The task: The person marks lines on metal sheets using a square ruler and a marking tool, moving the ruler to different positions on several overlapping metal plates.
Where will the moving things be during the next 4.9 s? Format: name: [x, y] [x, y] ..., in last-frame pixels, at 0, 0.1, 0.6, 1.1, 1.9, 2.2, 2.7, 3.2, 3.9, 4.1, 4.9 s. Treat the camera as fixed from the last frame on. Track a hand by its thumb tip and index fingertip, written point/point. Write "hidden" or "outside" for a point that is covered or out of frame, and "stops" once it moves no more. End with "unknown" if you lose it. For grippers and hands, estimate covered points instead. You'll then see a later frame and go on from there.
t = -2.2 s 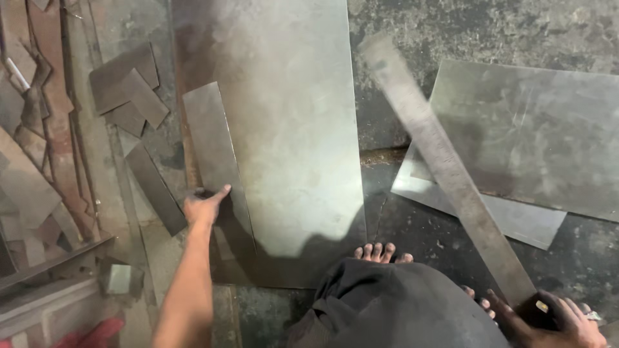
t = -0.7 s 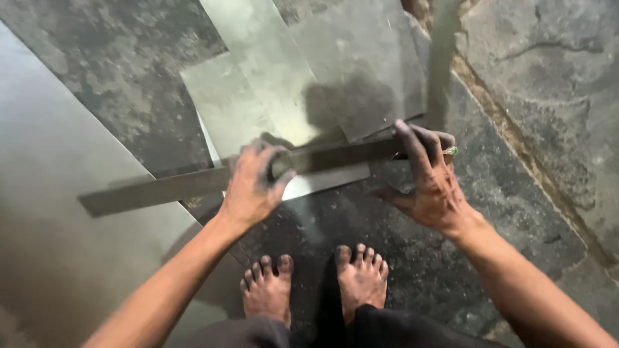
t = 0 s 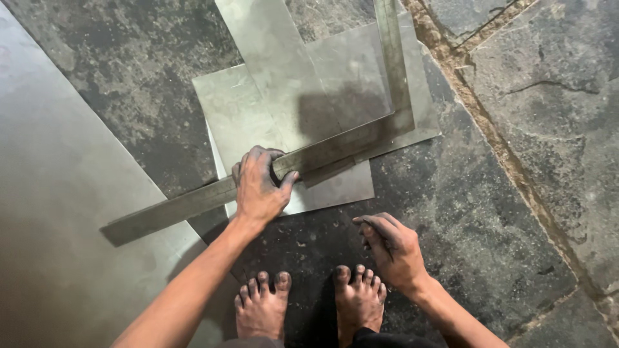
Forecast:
steel L-shaped square ruler: [300, 161] [296, 161] [295, 158] [296, 159] [215, 143] [205, 135] [230, 153] [297, 172] [324, 186] stops
narrow rectangular metal strip: [288, 77] [288, 77] [288, 77] [288, 77] [311, 84] [281, 119] [260, 112] [339, 123] [328, 130] stops
small white marking chalk: hidden hidden [352, 227] [353, 226] [357, 138] hidden hidden hidden hidden hidden [357, 224]
left hand: [296, 175]/[282, 155] [297, 173]/[281, 154] [298, 169]/[282, 150] [299, 171]/[282, 152] [208, 172]/[176, 169] [210, 157]/[177, 156] [218, 183]/[190, 175] [284, 193]/[266, 176] [324, 199]/[321, 173] stops
right hand: [365, 227]/[357, 220] [365, 225]/[357, 219] [360, 232]/[352, 226] [361, 232]/[354, 224] [339, 155]/[362, 139] [299, 241]/[306, 202] [309, 189]/[320, 191] [370, 201]/[382, 217] [374, 237]/[370, 226] [371, 233]/[367, 221] [359, 233]/[359, 214]

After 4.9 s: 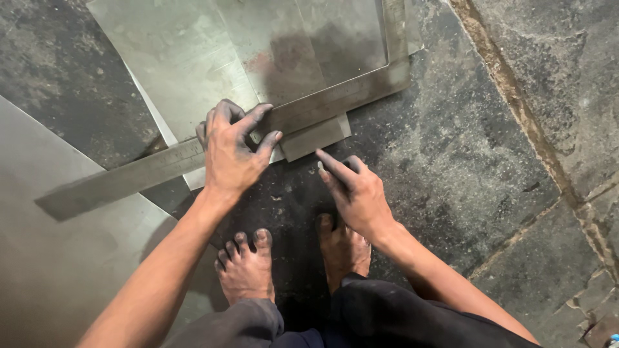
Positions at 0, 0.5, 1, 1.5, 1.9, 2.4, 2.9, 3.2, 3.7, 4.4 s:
steel L-shaped square ruler: [271, 124] [269, 124] [275, 122] [271, 123] [260, 138] [174, 167] [168, 180] [168, 183] [160, 182] [163, 183]
small white marking chalk: [320, 165] [313, 160] [327, 127] [324, 123] [393, 47] [301, 68] [306, 73] [306, 72] [301, 139] [285, 143]
left hand: [278, 139]/[268, 108] [278, 138]/[268, 107] [277, 138]/[267, 106] [275, 138]/[266, 107] [263, 157]/[247, 128] [190, 179]/[169, 154] [253, 156]/[257, 118] [254, 155]/[258, 117] [253, 153]/[257, 117] [248, 153]/[256, 110]
right hand: [323, 175]/[321, 153] [313, 174]/[316, 136] [330, 134]/[331, 123] [326, 128]/[330, 122] [370, 82]/[402, 45] [305, 107]/[305, 70] [311, 112]/[311, 73] [311, 112]/[308, 77] [313, 150]/[303, 126] [293, 152]/[286, 138]

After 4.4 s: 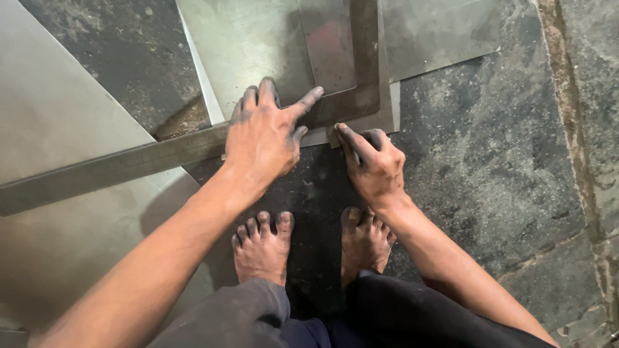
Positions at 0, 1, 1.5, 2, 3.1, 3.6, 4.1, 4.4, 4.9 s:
steel L-shaped square ruler: [208, 144] [215, 140] [210, 141] [212, 148] [253, 88] [236, 67] [232, 63] [238, 55] [241, 52]
narrow rectangular metal strip: [334, 41] [334, 41] [334, 41] [334, 41] [348, 47] [340, 90] stops
small white marking chalk: [338, 127] [341, 123] [341, 124] [359, 128] [407, 131] [399, 131] [389, 131] [363, 51] [342, 101]
left hand: [300, 130]/[320, 87] [294, 133]/[316, 91] [295, 131]/[318, 84] [296, 138]/[313, 97] [314, 91]/[313, 28] [336, 53]/[354, 5] [333, 53]/[351, 5] [331, 50]/[348, 3] [332, 48]/outside
right hand: [344, 138]/[342, 122] [352, 132]/[347, 120] [348, 136]/[344, 117] [363, 139]/[363, 127] [379, 155]/[403, 133] [385, 202]/[407, 224] [397, 144]/[395, 121] [366, 63]/[370, 49] [364, 75]/[359, 64]

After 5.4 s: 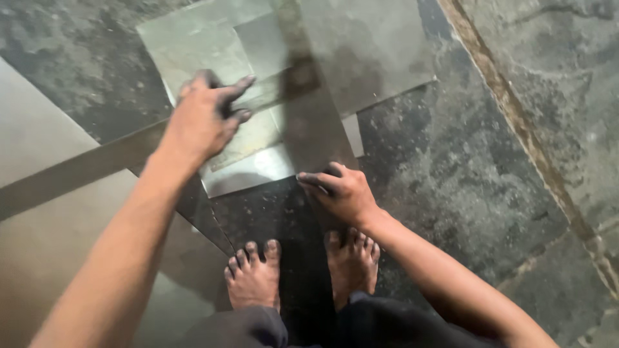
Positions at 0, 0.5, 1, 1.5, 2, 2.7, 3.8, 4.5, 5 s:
small white marking chalk: [299, 177] [298, 176] [300, 174] [293, 143] [277, 112] [284, 115] [302, 95] [296, 98] [308, 174]
left hand: [250, 119]/[253, 80] [247, 123]/[251, 87] [248, 121]/[250, 85] [247, 122]/[254, 82] [241, 120]/[253, 80] [244, 124]/[250, 84] [241, 119]/[250, 77] [237, 118]/[244, 78] [241, 113]/[246, 72]
right hand: [305, 185]/[304, 175] [303, 184]/[302, 173] [303, 182]/[302, 171] [305, 155]/[299, 141] [284, 120]/[281, 108] [292, 124]/[289, 113] [310, 105]/[309, 95] [303, 106]/[302, 97] [291, 192]/[296, 172]

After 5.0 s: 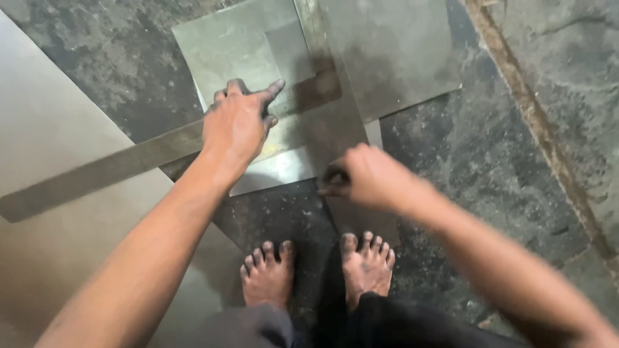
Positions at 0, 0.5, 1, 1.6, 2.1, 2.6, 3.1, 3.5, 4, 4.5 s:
steel L-shaped square ruler: [198, 137] [216, 150] [219, 172] [240, 44] [294, 127] [310, 136] [296, 126] [298, 122] [294, 121] [292, 123]
narrow rectangular metal strip: [336, 137] [324, 108] [325, 102] [349, 103] [314, 98] stops
small white marking chalk: [336, 178] [316, 115] [392, 170] [469, 171] hidden hidden hidden hidden hidden hidden
left hand: [274, 117]/[281, 78] [293, 117]/[290, 77] [280, 147]/[269, 101] [288, 231]/[275, 206] [251, 70]/[247, 78] [192, 60]/[179, 39] [184, 51]/[192, 21] [182, 55]/[190, 25] [167, 50]/[174, 27] [172, 43]/[174, 18]
right hand: [319, 194]/[323, 175] [321, 149]/[322, 97] [375, 184]/[397, 177] [447, 196]/[468, 161] [418, 247]/[454, 224] [406, 243]/[430, 225] [403, 244]/[427, 227] [402, 244]/[427, 225] [401, 243]/[422, 221] [401, 240]/[421, 220]

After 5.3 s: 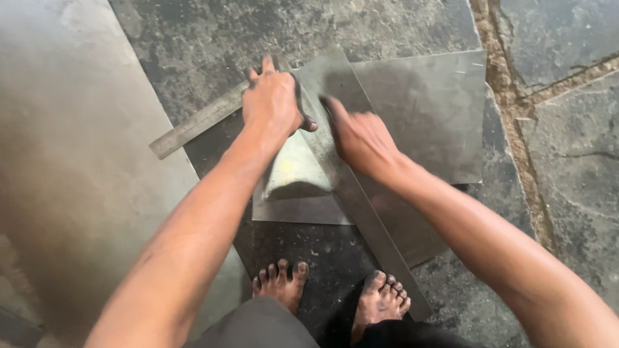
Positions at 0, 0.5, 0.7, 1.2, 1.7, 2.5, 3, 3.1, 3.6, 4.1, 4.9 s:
steel L-shaped square ruler: [337, 172] [343, 176] [349, 168] [342, 155] [345, 169] [337, 147] [327, 150] [330, 160] [334, 149] [341, 166] [355, 178]
left hand: [305, 126]/[282, 95] [306, 118]/[287, 79] [290, 97]/[277, 66] [261, 78]/[247, 44] [275, 85]/[290, 60] [245, 72]/[260, 52] [283, 89]/[302, 70] [344, 156]/[360, 154] [388, 241]/[404, 220] [308, 102]/[326, 74] [311, 117]/[284, 59]
right hand: [337, 125]/[329, 93] [434, 323]/[427, 286] [432, 321]/[442, 296] [414, 308]/[439, 292] [411, 314]/[438, 300] [412, 305]/[440, 288] [415, 306]/[441, 291] [414, 306]/[440, 291] [418, 302]/[443, 289] [416, 307]/[440, 292] [342, 114]/[326, 77]

